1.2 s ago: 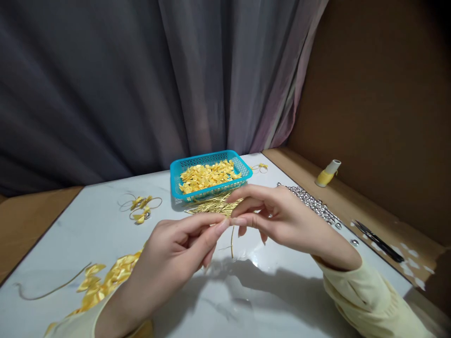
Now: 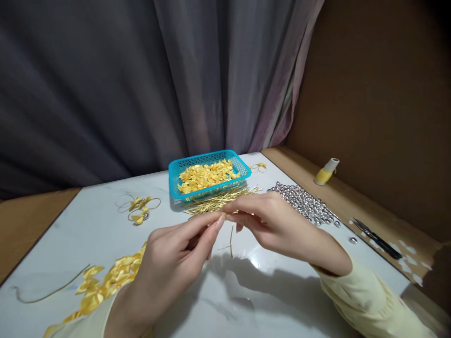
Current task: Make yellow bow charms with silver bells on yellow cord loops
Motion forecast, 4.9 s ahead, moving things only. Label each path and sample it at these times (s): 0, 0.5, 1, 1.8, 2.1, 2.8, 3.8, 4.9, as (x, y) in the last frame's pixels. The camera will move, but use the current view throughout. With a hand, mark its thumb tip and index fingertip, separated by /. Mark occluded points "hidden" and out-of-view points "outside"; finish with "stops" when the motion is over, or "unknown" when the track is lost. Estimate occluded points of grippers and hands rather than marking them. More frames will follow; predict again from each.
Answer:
thin yellow cord piece: (224, 215) (224, 215) (225, 215) (221, 213) (216, 216) (218, 219) (226, 228) (225, 224)
left hand: (216, 226)/(220, 219) (213, 225)/(219, 218) (217, 229)/(224, 220) (216, 221)/(221, 223) (213, 222)/(219, 237) (213, 224)/(216, 245) (204, 257)/(229, 232) (215, 232)/(225, 232)
right hand: (234, 216)/(223, 223) (235, 215)/(231, 216) (236, 219)/(235, 229) (225, 213)/(224, 214) (224, 216)/(208, 195) (239, 220)/(221, 224) (247, 240)/(229, 242) (244, 224)/(234, 229)

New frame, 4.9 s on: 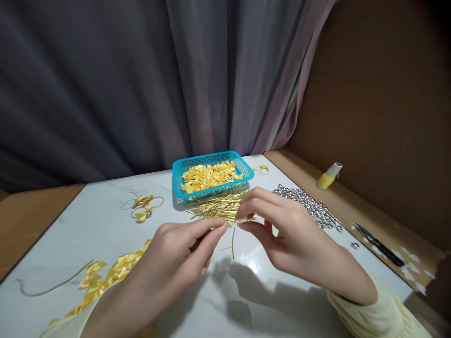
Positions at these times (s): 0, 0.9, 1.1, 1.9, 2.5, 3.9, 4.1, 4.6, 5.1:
left hand: (222, 230)/(231, 231) (228, 234)/(235, 243) (227, 232)/(237, 229) (226, 235)/(232, 237) (230, 240)/(236, 227) (234, 230)/(236, 235) (235, 229)/(236, 234) (239, 229)/(238, 240) (238, 230)/(237, 236)
right hand: (250, 223)/(240, 228) (249, 221)/(244, 232) (251, 222)/(245, 234) (256, 222)/(247, 234) (257, 221)/(247, 234) (259, 220)/(248, 234) (258, 219)/(248, 233) (257, 219)/(245, 232) (259, 221)/(249, 231)

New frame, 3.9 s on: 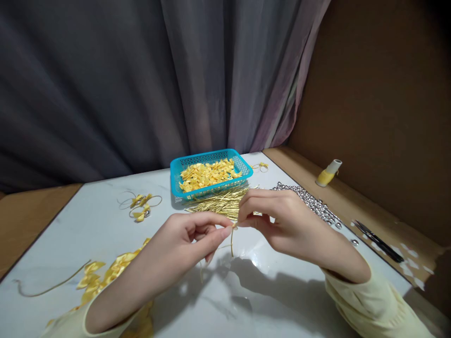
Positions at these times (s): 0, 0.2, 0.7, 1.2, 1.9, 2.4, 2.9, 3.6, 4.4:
right hand: (257, 218)/(245, 232) (255, 218)/(245, 232) (254, 217)/(242, 230) (256, 220)/(246, 230) (257, 218)/(245, 228) (257, 219)/(247, 230) (260, 216)/(249, 228) (247, 225)/(240, 220) (251, 224)/(248, 231)

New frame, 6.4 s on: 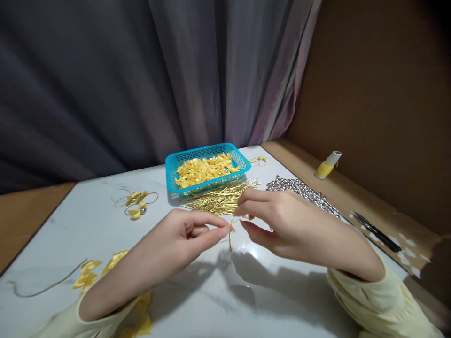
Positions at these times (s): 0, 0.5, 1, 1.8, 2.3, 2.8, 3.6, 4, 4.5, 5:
left hand: (231, 230)/(232, 240) (231, 232)/(229, 249) (230, 235)/(222, 259) (226, 234)/(232, 245) (228, 233)/(231, 240) (227, 234)/(230, 240) (228, 235)/(231, 239) (226, 232)/(229, 236) (227, 231)/(228, 238) (226, 231)/(227, 240)
right hand: (248, 222)/(242, 225) (244, 233)/(236, 231) (246, 233)/(239, 234) (250, 229)/(251, 232) (246, 233)/(250, 236) (252, 233)/(254, 239) (252, 233)/(259, 241) (254, 232)/(259, 239) (255, 236)/(260, 241) (257, 232)/(263, 241)

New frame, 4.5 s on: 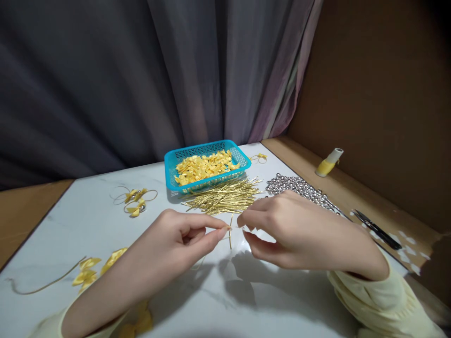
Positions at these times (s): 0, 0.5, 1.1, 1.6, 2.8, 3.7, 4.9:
thin yellow cord piece: (230, 227) (228, 226) (224, 221) (221, 217) (238, 247) (269, 272) (270, 262)
black thread snips: (378, 230) (378, 230) (378, 230) (378, 230) (378, 230) (378, 230) (291, 272)
left hand: (226, 230)/(227, 237) (225, 229)/(227, 238) (220, 228)/(222, 233) (215, 228)/(222, 230) (254, 269)/(252, 227) (267, 263)/(264, 286) (264, 256)/(267, 280)
right hand: (256, 235)/(260, 239) (257, 231)/(264, 239) (252, 225)/(246, 223) (247, 227)/(260, 238) (256, 262)/(263, 267) unknown

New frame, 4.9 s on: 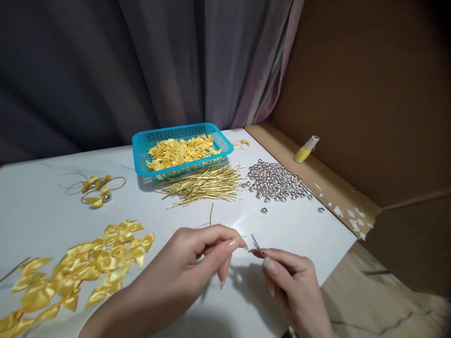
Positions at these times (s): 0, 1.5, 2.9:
thin yellow cord piece: (245, 246) (238, 247) (235, 248)
black thread snips: (264, 254) (245, 256) (242, 253)
left hand: (239, 241)/(241, 264) (230, 248)/(214, 282) (229, 246)/(225, 280)
right hand: (259, 262)/(250, 263) (248, 252)/(231, 263) (244, 252)/(228, 262)

